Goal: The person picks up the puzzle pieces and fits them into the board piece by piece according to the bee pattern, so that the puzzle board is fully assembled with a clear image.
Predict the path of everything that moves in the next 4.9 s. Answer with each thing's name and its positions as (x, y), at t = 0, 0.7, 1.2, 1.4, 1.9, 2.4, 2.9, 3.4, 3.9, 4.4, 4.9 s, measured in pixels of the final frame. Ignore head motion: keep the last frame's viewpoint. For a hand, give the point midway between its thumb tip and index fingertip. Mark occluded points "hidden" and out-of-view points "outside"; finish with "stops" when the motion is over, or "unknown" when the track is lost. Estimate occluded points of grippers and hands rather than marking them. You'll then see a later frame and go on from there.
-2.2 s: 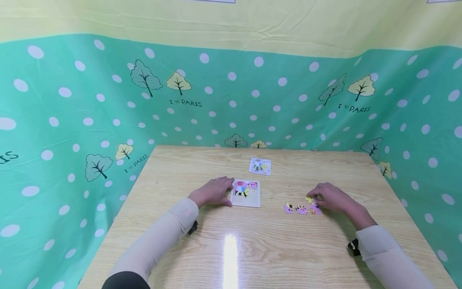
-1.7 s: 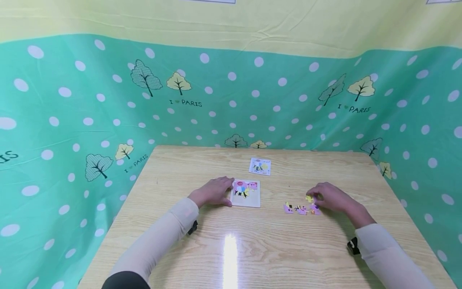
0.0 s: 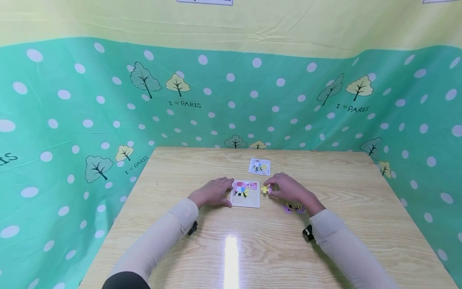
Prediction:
yellow bee-face puzzle piece: (265, 189) (250, 192) stops
pink corner puzzle piece with bee tail: (289, 208) (289, 208) (289, 208) (289, 208) (289, 208) (289, 208) (289, 208) (289, 208) (288, 207) (289, 208) (280, 203)
right hand: (265, 191) (252, 196) (250, 196) (250, 196) (250, 196) (251, 195) (261, 196) (275, 202) (285, 209) (284, 211) (276, 206)

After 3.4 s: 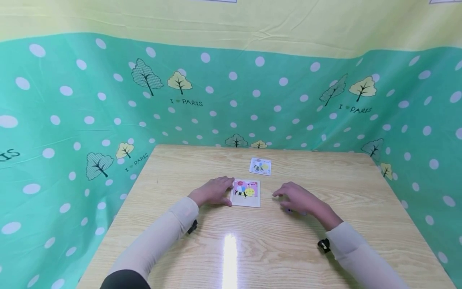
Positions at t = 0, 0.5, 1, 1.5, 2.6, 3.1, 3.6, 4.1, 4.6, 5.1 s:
pink corner puzzle piece with bee tail: (289, 210) (289, 207) (289, 208) (281, 203) (241, 197) stops
right hand: (275, 202) (286, 209) (285, 211) (277, 206) (237, 200) (234, 201) (233, 202) (232, 201) (235, 204) (235, 197)

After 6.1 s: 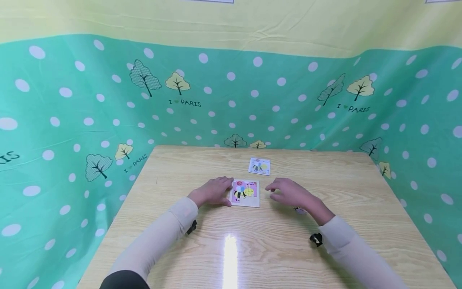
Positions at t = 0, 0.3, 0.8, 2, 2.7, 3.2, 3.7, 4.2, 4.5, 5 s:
pink edge puzzle piece with bee stripes: (300, 210) (299, 209) (299, 206) (298, 209) (281, 202) (263, 199) (249, 199) (244, 199) stops
right hand: (267, 195) (276, 200) (292, 208) (297, 211) (279, 204) (260, 201) (246, 200) (241, 202) stops

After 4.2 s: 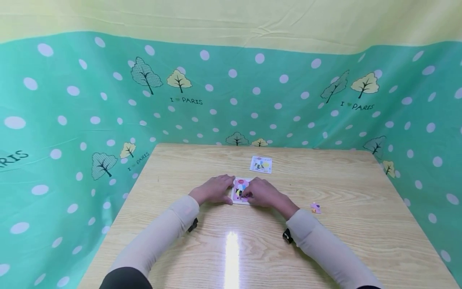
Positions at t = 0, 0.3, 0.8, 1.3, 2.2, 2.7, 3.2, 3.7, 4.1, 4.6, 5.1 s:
pink corner puzzle piece with orange and purple marks: (316, 208) (316, 208) (316, 208) (316, 208) (316, 208) (316, 208) (316, 208) (316, 208) (316, 208) (309, 205) (288, 199)
right hand: (243, 200) (241, 200) (241, 199) (242, 200) (261, 194) (280, 194) (298, 198) (311, 209) (314, 211) (307, 207) (286, 201)

